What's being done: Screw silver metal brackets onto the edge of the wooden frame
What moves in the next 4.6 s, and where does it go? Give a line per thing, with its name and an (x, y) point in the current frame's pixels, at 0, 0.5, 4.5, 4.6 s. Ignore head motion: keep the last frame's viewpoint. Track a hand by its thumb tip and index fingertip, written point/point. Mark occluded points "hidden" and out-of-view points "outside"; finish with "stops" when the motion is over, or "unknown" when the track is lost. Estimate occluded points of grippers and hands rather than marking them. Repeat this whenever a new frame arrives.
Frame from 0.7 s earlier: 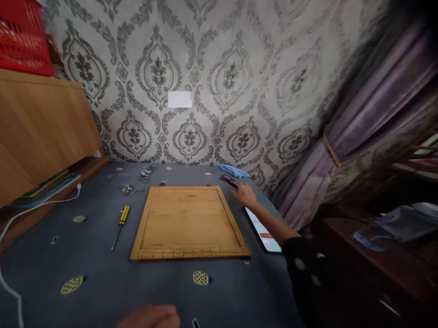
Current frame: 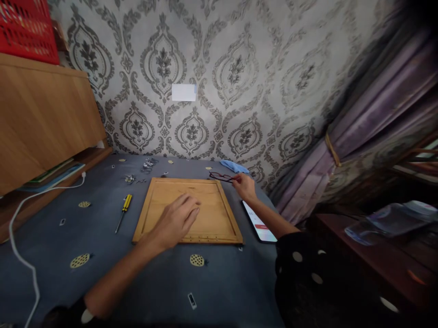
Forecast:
dark-framed eyeglasses: (222, 177) (205, 225) hidden hidden
left hand: (196, 209)/(201, 208) (193, 216)/(205, 201) (122, 172)/(123, 173) (130, 185)/(128, 185)
right hand: (230, 179)/(230, 180) (201, 202)/(195, 200) (173, 209)/(173, 207) (172, 213)/(172, 210)

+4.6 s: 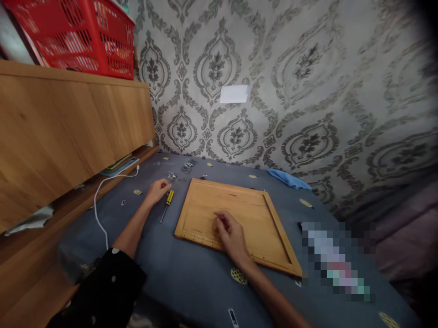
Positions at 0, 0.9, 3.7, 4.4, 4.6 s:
left hand: (174, 182)/(172, 182) (187, 183)/(184, 183) (188, 190)/(190, 191) stops
right hand: (215, 217)/(213, 214) (214, 220)/(209, 220) (199, 160)/(201, 160) (203, 162)/(202, 163) unknown

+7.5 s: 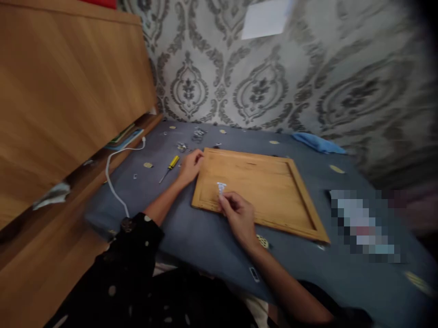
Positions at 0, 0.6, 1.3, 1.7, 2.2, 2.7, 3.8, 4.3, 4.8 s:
silver metal bracket: (221, 189) (218, 188) (216, 189) (219, 189) (216, 205) (212, 206) (201, 200) stops
white charging cable: (108, 161) (104, 175) (120, 170) (129, 175) stops
left hand: (204, 158)/(203, 158) (110, 229)/(111, 230) (83, 223)/(82, 225) (92, 220)/(87, 231) (217, 194)/(218, 191) (214, 217)/(215, 204) (198, 210)/(203, 197) stops
right hand: (216, 195)/(217, 202) (214, 195)/(215, 200) (213, 197)/(214, 202) (216, 194)/(217, 201) (212, 211)/(211, 218) (212, 212)/(207, 220) (214, 197)/(208, 199) (208, 207)/(206, 203) (207, 206)/(206, 199)

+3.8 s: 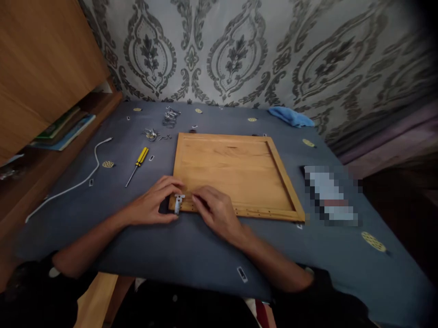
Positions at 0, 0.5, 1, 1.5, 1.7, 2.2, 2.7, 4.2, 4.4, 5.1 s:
silver metal bracket: (179, 202) (178, 201) (178, 204) (178, 204) (178, 203) (168, 194) (179, 207) stops
left hand: (177, 215)/(181, 199) (176, 215)/(180, 200) (176, 215)/(181, 200) (181, 221)/(181, 198) (180, 217)/(181, 200) (170, 198)/(174, 192) (180, 219)/(182, 203) stops
right hand: (194, 198)/(188, 201) (188, 210)/(186, 205) (187, 210)/(184, 200) (188, 209)/(182, 202) (188, 209)/(181, 202) (195, 202)/(186, 198) (191, 205)/(185, 204) (189, 211)/(179, 207) (190, 210)/(180, 208) (189, 210)/(182, 208)

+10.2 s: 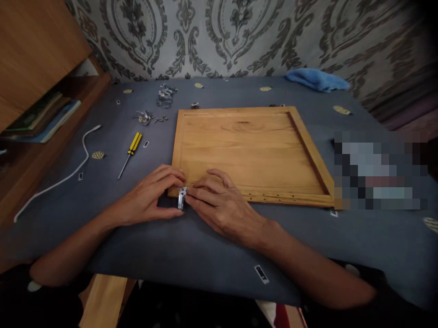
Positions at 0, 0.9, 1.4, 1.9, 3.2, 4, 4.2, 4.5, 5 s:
left hand: (184, 211)/(186, 190) (184, 212)/(185, 191) (185, 212)/(186, 191) (184, 211)/(185, 191) (184, 212)/(186, 190) (183, 221)/(184, 186) (184, 219)/(185, 188) (184, 213)/(184, 190) (184, 211)/(184, 191)

